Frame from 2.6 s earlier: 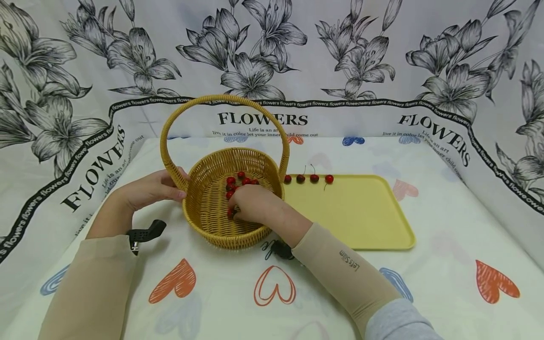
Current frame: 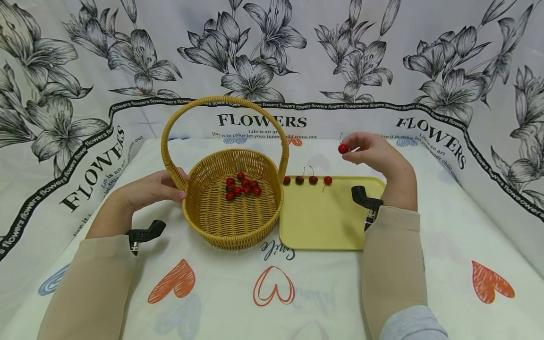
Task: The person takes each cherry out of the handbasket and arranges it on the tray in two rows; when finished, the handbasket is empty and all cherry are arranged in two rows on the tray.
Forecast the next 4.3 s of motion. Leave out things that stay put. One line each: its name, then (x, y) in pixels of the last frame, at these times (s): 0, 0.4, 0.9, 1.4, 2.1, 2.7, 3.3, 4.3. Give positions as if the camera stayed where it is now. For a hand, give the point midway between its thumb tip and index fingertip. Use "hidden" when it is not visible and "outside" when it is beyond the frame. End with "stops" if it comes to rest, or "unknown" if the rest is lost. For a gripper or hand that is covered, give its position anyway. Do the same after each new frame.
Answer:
red cherry: (343, 148) (345, 163) (342, 176) (341, 180) stops
right hand: (338, 152) (339, 166) (338, 179) (338, 185) (339, 179) (330, 155) (298, 153) (245, 193)

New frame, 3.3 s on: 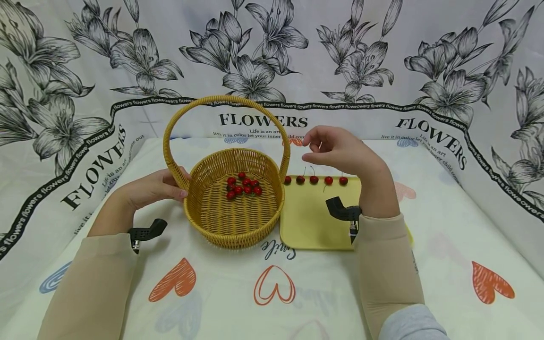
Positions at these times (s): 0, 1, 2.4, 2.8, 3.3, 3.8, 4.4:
red cherry: (258, 190) hidden hidden (251, 177) (271, 165) (308, 144) (348, 143)
right hand: (299, 152) (246, 193) (247, 195) (246, 182) (266, 168) (305, 146) (344, 144)

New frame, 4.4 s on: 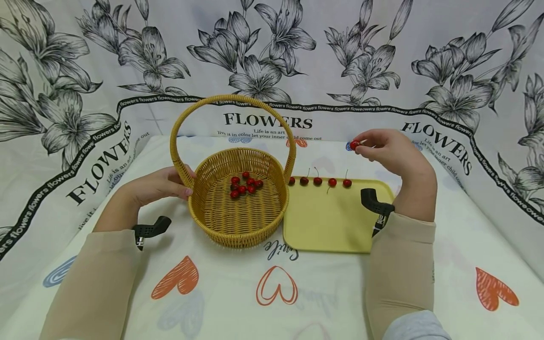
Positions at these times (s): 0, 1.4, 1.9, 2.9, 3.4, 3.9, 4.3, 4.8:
red cherry: (354, 145) (361, 183) stops
right hand: (349, 146) (356, 184) (357, 185) (349, 147) (312, 145) (261, 172) (240, 188) (247, 193)

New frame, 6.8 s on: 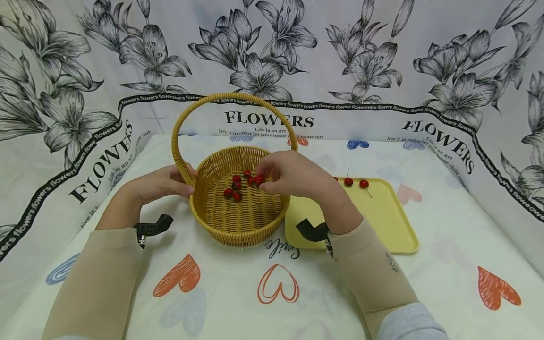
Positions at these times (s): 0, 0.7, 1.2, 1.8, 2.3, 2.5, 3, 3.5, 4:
red cherry: (258, 180) (308, 152) (342, 142) (375, 148) (382, 175) (381, 180) stops
right hand: (253, 183) (303, 158) (337, 145) (369, 150) (376, 177) (375, 184) (376, 187) (376, 170) (354, 151)

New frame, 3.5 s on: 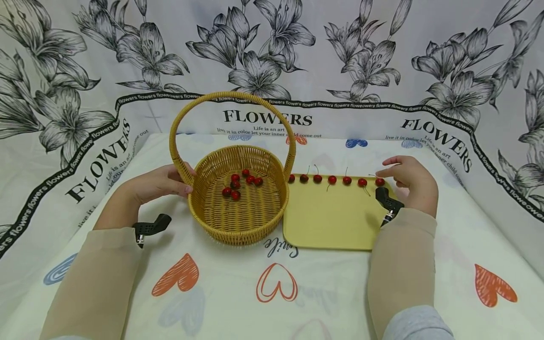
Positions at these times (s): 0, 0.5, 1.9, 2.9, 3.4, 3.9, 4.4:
right hand: (374, 169) (352, 150) (250, 178) (226, 193) (229, 199) (225, 206) (226, 207)

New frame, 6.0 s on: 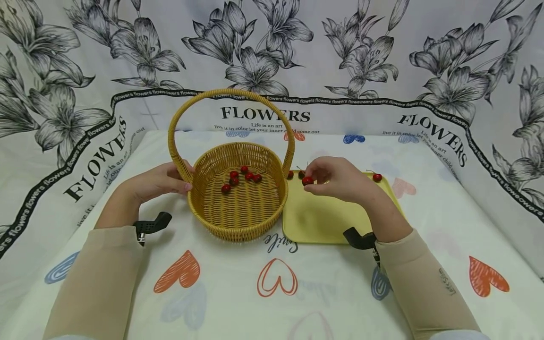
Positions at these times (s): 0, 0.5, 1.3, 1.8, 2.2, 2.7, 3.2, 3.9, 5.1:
red cherry: (308, 180) (299, 182) (291, 184) (290, 185) (290, 185) (290, 185) (290, 185) (290, 185) hidden
right hand: (300, 186) (292, 186) (281, 185) (288, 177) (274, 187) (245, 192) (225, 192) (216, 198) (225, 193)

